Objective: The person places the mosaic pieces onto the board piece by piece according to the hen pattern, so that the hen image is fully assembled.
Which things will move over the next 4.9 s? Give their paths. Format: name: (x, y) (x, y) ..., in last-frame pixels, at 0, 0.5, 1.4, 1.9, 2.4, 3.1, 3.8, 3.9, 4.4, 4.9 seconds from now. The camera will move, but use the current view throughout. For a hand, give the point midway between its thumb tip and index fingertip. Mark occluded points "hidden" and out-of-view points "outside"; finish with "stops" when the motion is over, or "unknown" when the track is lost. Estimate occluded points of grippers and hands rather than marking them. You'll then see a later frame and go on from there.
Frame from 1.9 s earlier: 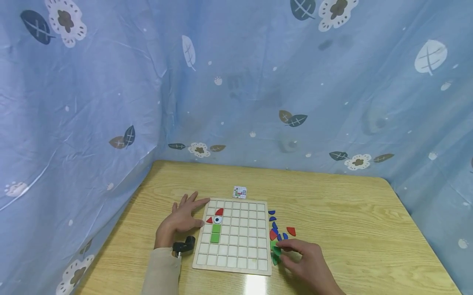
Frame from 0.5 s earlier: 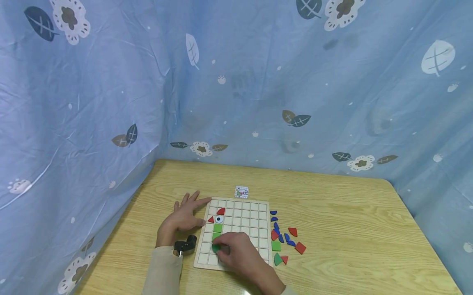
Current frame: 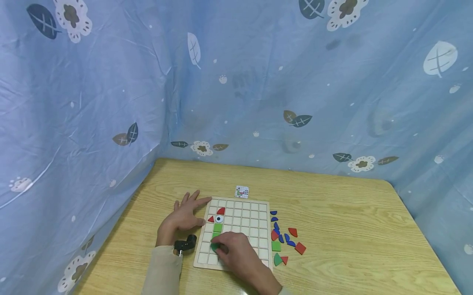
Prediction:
light green square piece: (276, 246) (276, 246) (276, 246) (276, 246) (276, 246) (276, 246) (270, 246) (266, 246) (241, 249) (226, 249)
right hand: (213, 249) (211, 251) (276, 255) (291, 253) (281, 251) (278, 249) (273, 248) (269, 249) (243, 250) (228, 251)

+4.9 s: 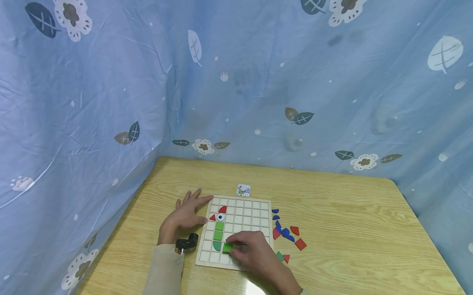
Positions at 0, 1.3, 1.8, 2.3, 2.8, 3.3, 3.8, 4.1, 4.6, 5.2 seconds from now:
dark green quarter-circle piece: (280, 256) (280, 256) (280, 256) (280, 258) (281, 253) (278, 254) (279, 254) (282, 260) (280, 260) (264, 253)
right hand: (229, 249) (231, 249) (273, 258) (282, 261) (282, 256) (281, 262) (277, 258) (279, 263) (278, 263) (261, 256)

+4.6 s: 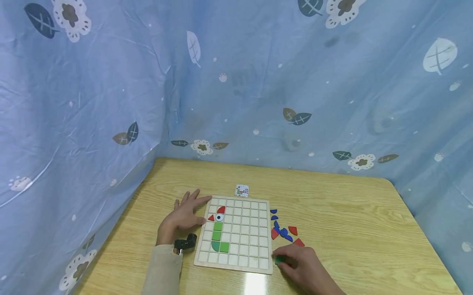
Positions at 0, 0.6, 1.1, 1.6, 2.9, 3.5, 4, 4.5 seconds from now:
dark green quarter-circle piece: (279, 260) (262, 253) (239, 250) (234, 247) stops
right hand: (276, 263) (259, 256) (236, 252) (231, 249) (248, 246) (294, 234) (294, 229) (294, 229)

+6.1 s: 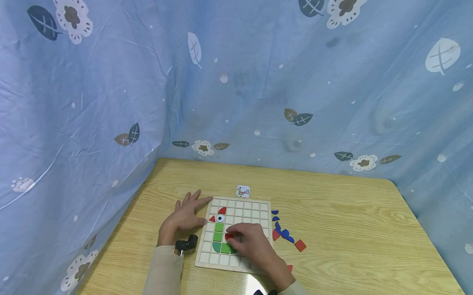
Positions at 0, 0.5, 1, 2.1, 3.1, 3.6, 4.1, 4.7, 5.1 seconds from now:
red square piece: (300, 245) (300, 245) (300, 245) hidden (300, 250) (281, 240) (250, 238) (237, 238) (237, 238)
right hand: (227, 239) (225, 237) (223, 237) (290, 239) (302, 251) (284, 243) (251, 239) (237, 239) (237, 239)

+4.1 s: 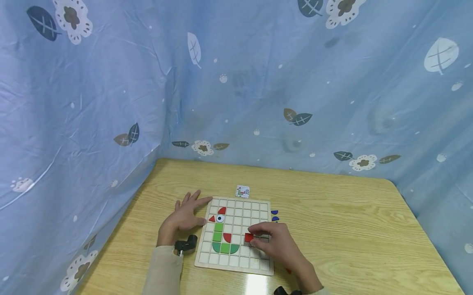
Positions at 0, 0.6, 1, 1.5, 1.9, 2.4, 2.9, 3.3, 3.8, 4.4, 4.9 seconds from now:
red square piece: (249, 238) (237, 238) stops
red quarter-circle piece: (275, 234) (275, 234) (275, 234) (281, 238) (285, 241) (291, 245) (288, 247) (286, 250) (287, 250) (269, 243) (249, 241)
right hand: (250, 239) (237, 239) (237, 238) (261, 238) (275, 250) (290, 251) (289, 250) (287, 251) (286, 251) (269, 244) (248, 241)

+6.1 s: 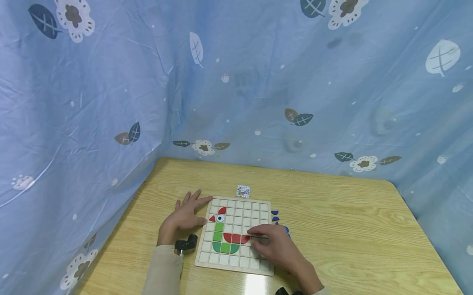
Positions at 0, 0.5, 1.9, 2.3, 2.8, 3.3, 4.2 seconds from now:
small red triangle piece: (289, 269) (289, 269) (291, 266) (290, 265) (278, 260) (249, 256) (222, 258)
right hand: (251, 241) (284, 255) (291, 268) (290, 268) (279, 263) (249, 260) (220, 262)

